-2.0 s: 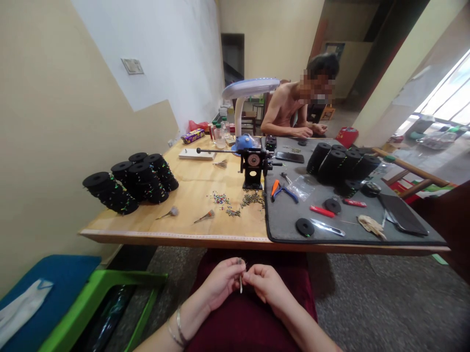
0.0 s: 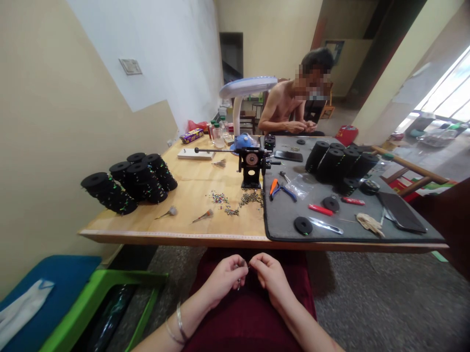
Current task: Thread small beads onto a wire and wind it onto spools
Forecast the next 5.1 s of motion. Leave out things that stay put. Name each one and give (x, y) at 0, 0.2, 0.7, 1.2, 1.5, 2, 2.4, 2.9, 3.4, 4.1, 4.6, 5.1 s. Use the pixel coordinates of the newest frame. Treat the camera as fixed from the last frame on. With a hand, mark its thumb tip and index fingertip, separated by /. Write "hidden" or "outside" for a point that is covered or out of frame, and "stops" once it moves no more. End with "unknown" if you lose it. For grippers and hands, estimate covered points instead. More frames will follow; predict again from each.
white-stemmed bead threader bundle: (240, 273) (241, 274) (236, 267) (232, 266) (222, 268) (228, 261) (224, 242) (219, 221) stops
orange-stemmed bead threader bundle: (203, 215) (203, 215) (203, 215) (203, 215) (203, 215) (203, 215) (203, 215) (205, 213) (203, 218) (238, 266) (239, 268) (233, 267)
left hand: (250, 268)/(246, 271) (249, 269)/(247, 269) (248, 266)/(246, 269) (241, 253)/(240, 255) (236, 260)/(235, 259) (244, 259)/(243, 265) (236, 245)/(237, 246) (204, 215)/(208, 207) (208, 221)/(207, 218) (246, 269)/(240, 272) (249, 271)/(241, 273) (246, 268)/(243, 269)
right hand: (251, 258)/(253, 265) (251, 257)/(254, 265) (248, 258)/(252, 266) (247, 268)/(252, 273) (251, 262)/(254, 269) (245, 264)/(246, 258) (245, 258)/(251, 266) (253, 252)/(253, 258) (250, 256)/(254, 264) (243, 264)/(247, 270) stops

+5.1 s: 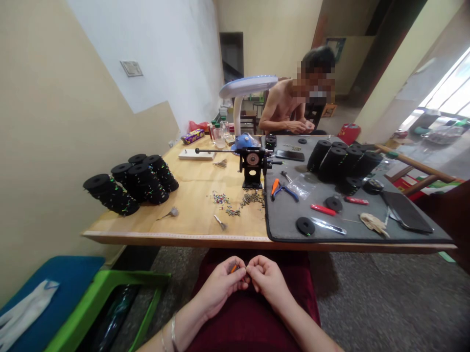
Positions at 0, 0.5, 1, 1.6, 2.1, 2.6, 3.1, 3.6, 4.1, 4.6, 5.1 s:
orange-stemmed bead threader bundle: (235, 269) (232, 265) (233, 266) (235, 267) (236, 269) (234, 268) (231, 263) (212, 259) (224, 260) (225, 263) (212, 234)
left hand: (248, 269)/(245, 271) (245, 264)/(241, 268) (240, 263)/(241, 268) (240, 268)/(244, 273) (245, 269)/(244, 272) (246, 270)/(246, 274) (244, 261)/(244, 264) (230, 257)/(228, 258) (244, 258)/(243, 263) (243, 261)/(243, 268) (202, 221)/(205, 218)
right hand: (245, 264)/(250, 271) (242, 271)/(246, 280) (243, 274)/(247, 280) (246, 266)/(250, 273) (251, 261)/(255, 269) (249, 263)/(255, 271) (249, 274)/(253, 278) (255, 266)/(260, 272) (250, 270)/(253, 280) (244, 265)/(242, 256) (251, 258)/(255, 266)

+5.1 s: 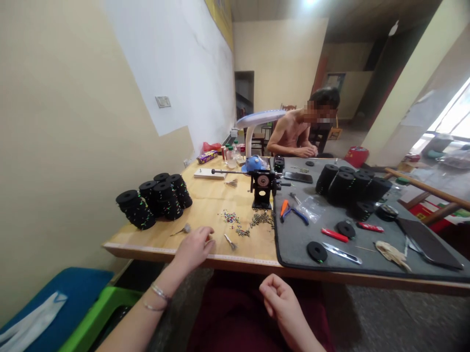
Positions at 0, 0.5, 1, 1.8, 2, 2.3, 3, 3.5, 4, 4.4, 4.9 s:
white-stemmed bead threader bundle: (230, 242) (234, 244) (255, 299) (254, 307) (255, 301) (256, 303) (249, 292) (246, 291) (250, 295) (250, 294) (251, 304)
orange-stemmed bead threader bundle: (223, 253) (214, 231) stops
left hand: (214, 240)/(216, 236) (234, 244)/(236, 247) (261, 291)/(253, 290) (262, 297)/(253, 298) (261, 294)/(255, 289) (260, 290)/(256, 293) (256, 285)/(252, 288) (255, 288)/(254, 291) (259, 293)/(258, 296) (261, 295)/(258, 299) (257, 299)/(257, 299)
right hand: (261, 282)/(265, 292) (264, 282)/(267, 291) (260, 285)/(264, 295) (255, 287)/(261, 295) (257, 286)/(263, 294) (260, 284)/(264, 295) (256, 293)/(262, 306) (257, 290)/(262, 302) (259, 285)/(262, 294) (262, 283)/(267, 295) (263, 283)/(269, 296)

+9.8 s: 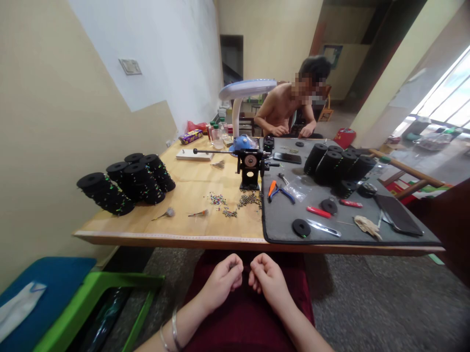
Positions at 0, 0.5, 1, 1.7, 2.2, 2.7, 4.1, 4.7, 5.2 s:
white-stemmed bead threader bundle: hidden hidden (233, 266) (236, 272) (236, 270) (237, 269) (238, 273) (242, 284) (238, 267)
left hand: (244, 263)/(240, 271) (244, 263)/(239, 272) (245, 265)/(239, 273) (246, 273)/(243, 276) (240, 278)/(242, 279) (240, 273)/(241, 274) (241, 254)/(239, 262) (250, 274)/(247, 274) (245, 275)/(243, 271)
right hand: (250, 260)/(253, 270) (250, 260)/(247, 263) (246, 269)/(246, 276) (250, 270)/(255, 278) (250, 272)/(255, 279) (252, 267)/(256, 274) stops

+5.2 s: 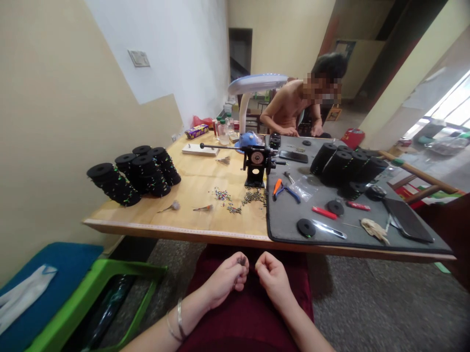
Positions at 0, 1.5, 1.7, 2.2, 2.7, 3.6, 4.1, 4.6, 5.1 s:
white-stemmed bead threader bundle: (242, 263) (226, 253) (228, 255) (235, 257) (237, 260) (241, 274) (243, 265) (240, 270) (244, 273)
left hand: (248, 272)/(246, 267) (238, 249)/(237, 250) (238, 254)/(238, 253) (251, 255)/(246, 262) (249, 259)/(246, 261) (251, 265)/(246, 266) stops
right hand: (256, 263)/(260, 271) (256, 270)/(259, 273) (257, 262)/(260, 268) (256, 261)/(252, 269) (247, 260)/(252, 268) (256, 256)/(258, 264) (254, 265)/(252, 253) (254, 266)/(252, 273) (253, 255)/(255, 264)

